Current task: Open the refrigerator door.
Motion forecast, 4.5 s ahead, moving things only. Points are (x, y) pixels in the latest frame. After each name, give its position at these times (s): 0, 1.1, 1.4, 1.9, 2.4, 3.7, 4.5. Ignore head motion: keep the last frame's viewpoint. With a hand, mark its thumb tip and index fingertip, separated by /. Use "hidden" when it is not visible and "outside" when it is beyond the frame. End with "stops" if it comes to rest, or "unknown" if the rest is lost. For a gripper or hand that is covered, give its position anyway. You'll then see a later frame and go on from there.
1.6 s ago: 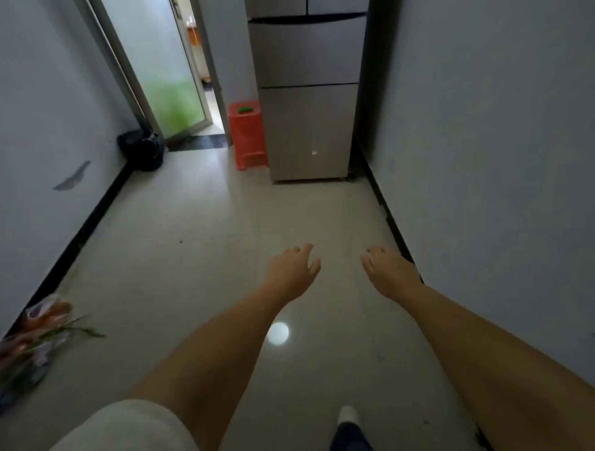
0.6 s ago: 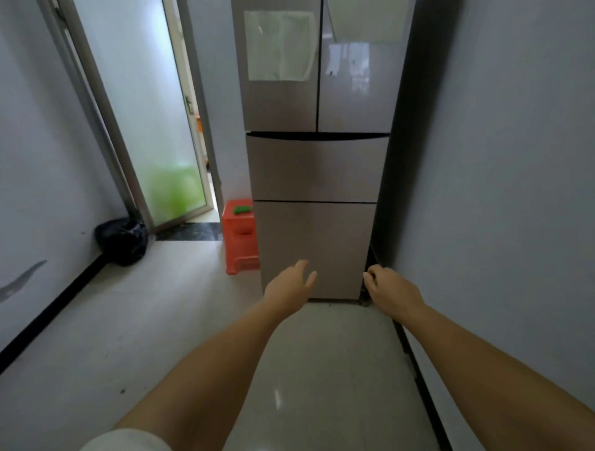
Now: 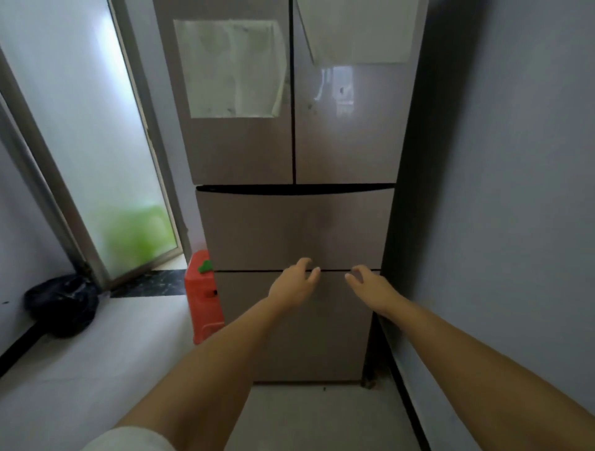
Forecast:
right upper refrigerator door: (353, 79) (348, 92) (359, 93) (441, 62) (459, 45) (394, 115) (394, 115)
left hand: (319, 267)/(310, 259) (312, 169)/(317, 175) (323, 180)/(321, 196) (413, 150)/(415, 149) (478, 149)/(468, 150) (258, 170)/(268, 181) (235, 178)/(248, 190)
right hand: (344, 273)/(350, 267) (337, 169)/(327, 179) (360, 178)/(352, 183) (433, 172)/(454, 144) (481, 176)/(504, 147) (286, 134)/(290, 134) (261, 160)/(275, 133)

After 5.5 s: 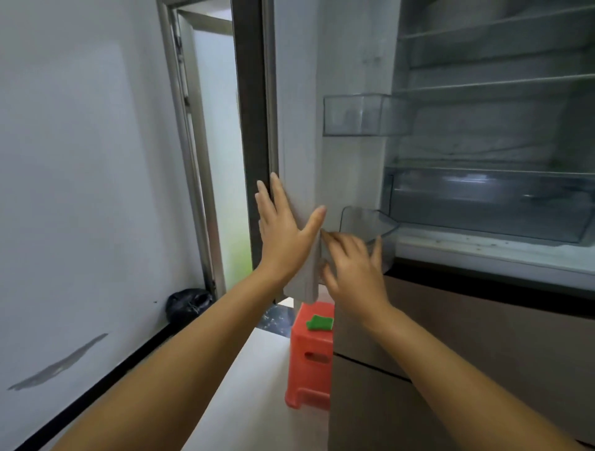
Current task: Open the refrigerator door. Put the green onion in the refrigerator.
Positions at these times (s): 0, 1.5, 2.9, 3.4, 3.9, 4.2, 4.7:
left upper refrigerator door: (311, 130) (297, 166) (297, 166) hidden hidden hidden hidden
left hand: (325, 206)/(273, 171) (410, 282)/(411, 238) outside unknown
right hand: (324, 260)/(325, 234) (457, 299)/(473, 265) outside outside outside unknown

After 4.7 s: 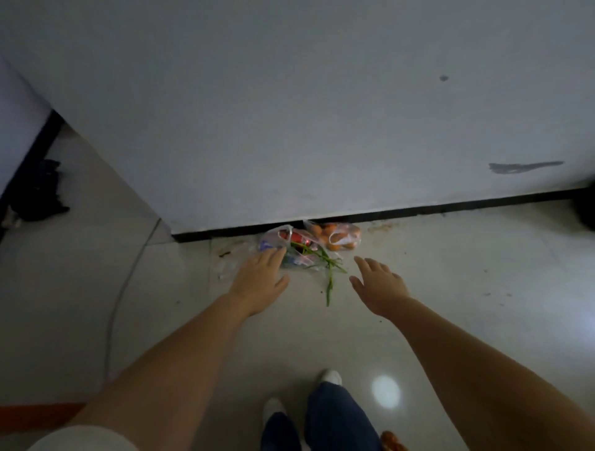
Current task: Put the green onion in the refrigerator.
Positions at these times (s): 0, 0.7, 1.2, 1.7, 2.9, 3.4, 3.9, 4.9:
bunch of green onions: (324, 259) (324, 259) (324, 259) (324, 259) (322, 246) (322, 248) (322, 249) (353, 232)
left hand: (289, 272)/(282, 244) (303, 248)/(305, 244) (278, 257)/(278, 248) (280, 241)/(281, 242) (281, 234)/(283, 238) (285, 234)/(284, 238) (282, 231)/(280, 235) (306, 211)/(303, 212)
right hand: (351, 275)/(356, 255) (316, 251)/(309, 243) (305, 233)/(301, 229) (308, 224)/(309, 218) (293, 228)/(289, 223) unknown

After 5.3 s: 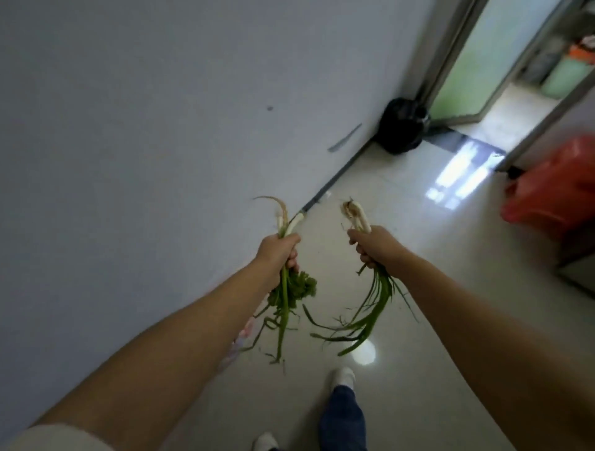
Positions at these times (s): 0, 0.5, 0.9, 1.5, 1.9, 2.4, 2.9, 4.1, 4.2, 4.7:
bunch of green onions: (381, 279) outside outside outside outside outside outside outside stops
bunch of green onions with leafy herbs: (288, 284) outside outside outside outside outside outside outside outside outside
left hand: (299, 239)/(300, 242) outside outside outside outside outside outside outside outside outside
right hand: (349, 232)/(351, 243) outside unknown

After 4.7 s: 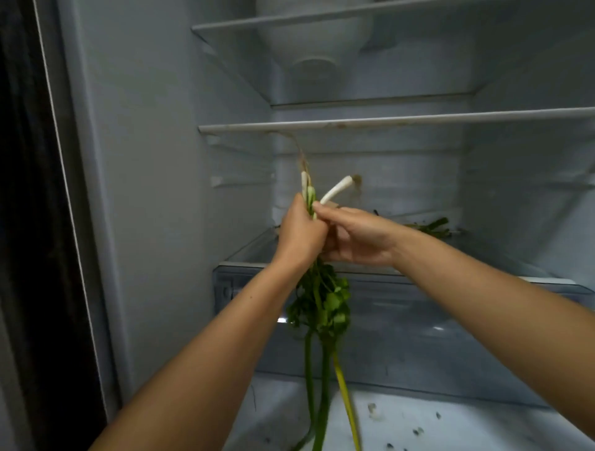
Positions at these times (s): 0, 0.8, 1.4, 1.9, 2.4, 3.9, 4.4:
bunch of green onions with leafy herbs: (318, 284) (376, 174) (345, 237) (374, 230) stops
single green onion leaf: hidden hidden (443, 387) (443, 387) outside hidden hidden
left hand: (324, 208)/(320, 203) (325, 174)/(334, 190) (311, 238)/(323, 215) (353, 223)/(355, 213) (408, 391)/(413, 394) (309, 207)/(319, 196) (365, 223)/(363, 200)
right hand: (308, 208)/(298, 219) (361, 180)/(348, 168) (332, 235)/(327, 223) (419, 281)/(414, 294) outside (385, 201)/(387, 198) (405, 217)/(408, 194)

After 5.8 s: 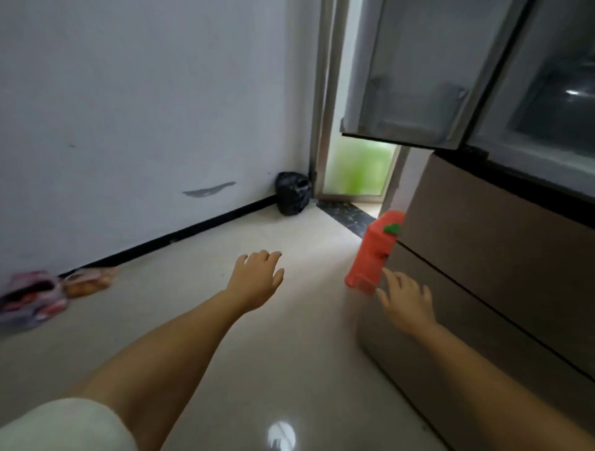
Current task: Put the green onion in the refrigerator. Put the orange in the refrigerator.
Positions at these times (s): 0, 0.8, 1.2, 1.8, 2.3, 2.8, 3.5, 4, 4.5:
clear plastic bag of oranges: (89, 281) (89, 281) (89, 281) (89, 281) (89, 281) (82, 285) (94, 288) (99, 295) (102, 296)
left hand: (282, 267)/(279, 251) outside outside outside outside (63, 284)/(66, 282) (66, 289)/(65, 291) (73, 310)/(80, 308) (77, 305)/(79, 307)
right hand: (379, 290)/(386, 269) (7, 353)/(23, 328) outside outside (18, 221)/(26, 218) (66, 282)/(56, 277) (115, 269)/(119, 268) (109, 271)/(110, 272) (112, 279)/(114, 282)

